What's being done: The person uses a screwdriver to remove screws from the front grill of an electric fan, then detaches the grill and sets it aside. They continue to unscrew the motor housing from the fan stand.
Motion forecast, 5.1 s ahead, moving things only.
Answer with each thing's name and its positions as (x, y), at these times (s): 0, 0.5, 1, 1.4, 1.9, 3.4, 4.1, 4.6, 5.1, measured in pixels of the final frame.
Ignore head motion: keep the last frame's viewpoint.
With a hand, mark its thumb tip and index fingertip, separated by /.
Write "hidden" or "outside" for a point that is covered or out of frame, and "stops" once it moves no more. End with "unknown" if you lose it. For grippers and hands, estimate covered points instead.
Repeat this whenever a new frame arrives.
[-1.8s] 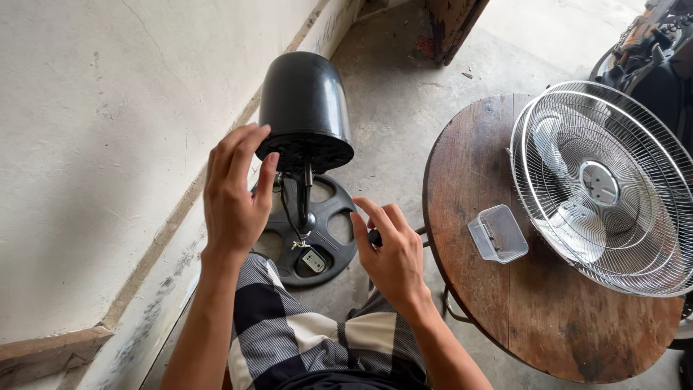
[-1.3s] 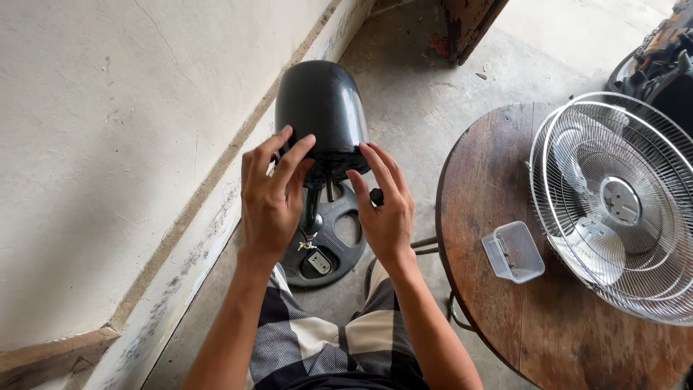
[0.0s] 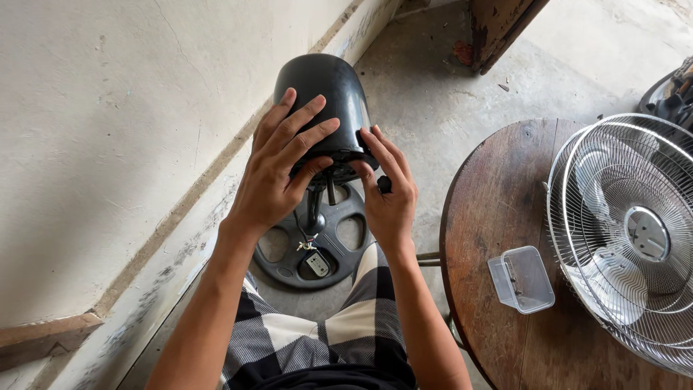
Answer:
black-handled screwdriver: (383, 184) (388, 174) (394, 194) (396, 234) (370, 245) (360, 252) (372, 224) stops
left hand: (332, 161)/(337, 125) (335, 155)/(335, 122) (307, 167)/(296, 128) (296, 205)/(272, 168) (328, 242)/(336, 229) (328, 225)/(340, 221) (325, 204)/(311, 201) (358, 217)/(366, 161) (347, 225)/(355, 162)
right hand: (355, 164)/(365, 132) (358, 156)/(365, 129) (378, 172)/(383, 146) (402, 196)/(389, 182) (417, 218)/(386, 214) (367, 255)/(354, 250) (377, 228)/(365, 224) stops

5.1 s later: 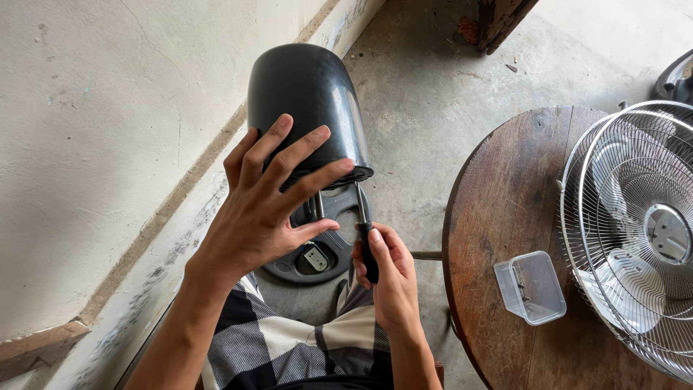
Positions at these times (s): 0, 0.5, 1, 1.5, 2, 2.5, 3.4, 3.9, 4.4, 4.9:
left hand: (339, 236)/(347, 170) (343, 235)/(321, 160) (350, 221)/(327, 155) (311, 228)/(262, 214) (361, 232)/(354, 232) (363, 227)/(363, 228) (364, 229)/(362, 234) (363, 228)/(365, 234) (356, 227)/(367, 233) (366, 231)/(367, 233)
right hand: (376, 232)/(360, 227) (370, 239)/(361, 226) (365, 242)/(366, 223) (371, 243)/(368, 226) (365, 244)/(371, 223) (369, 251)/(369, 226) (373, 269)/(375, 243) (370, 272)/(374, 244) (383, 266)/(371, 249) (375, 270)/(372, 249)

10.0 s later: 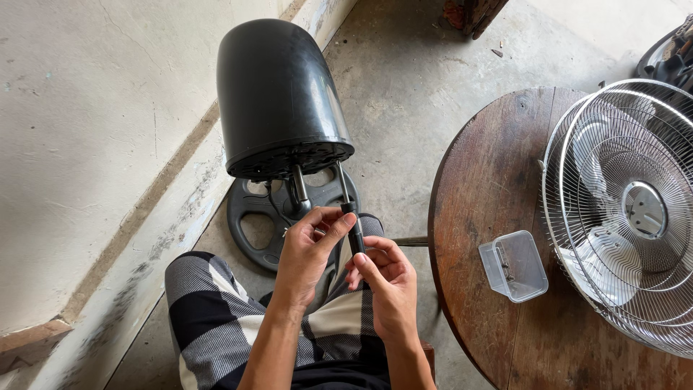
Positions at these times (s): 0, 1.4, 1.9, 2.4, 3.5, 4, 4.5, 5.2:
right hand: (360, 257)/(361, 240) (361, 253)/(356, 241) (358, 254)/(354, 239) (360, 252)/(352, 240) (360, 252)/(345, 246) (352, 256)/(348, 248) (348, 261)/(357, 247) (354, 260)/(353, 242)

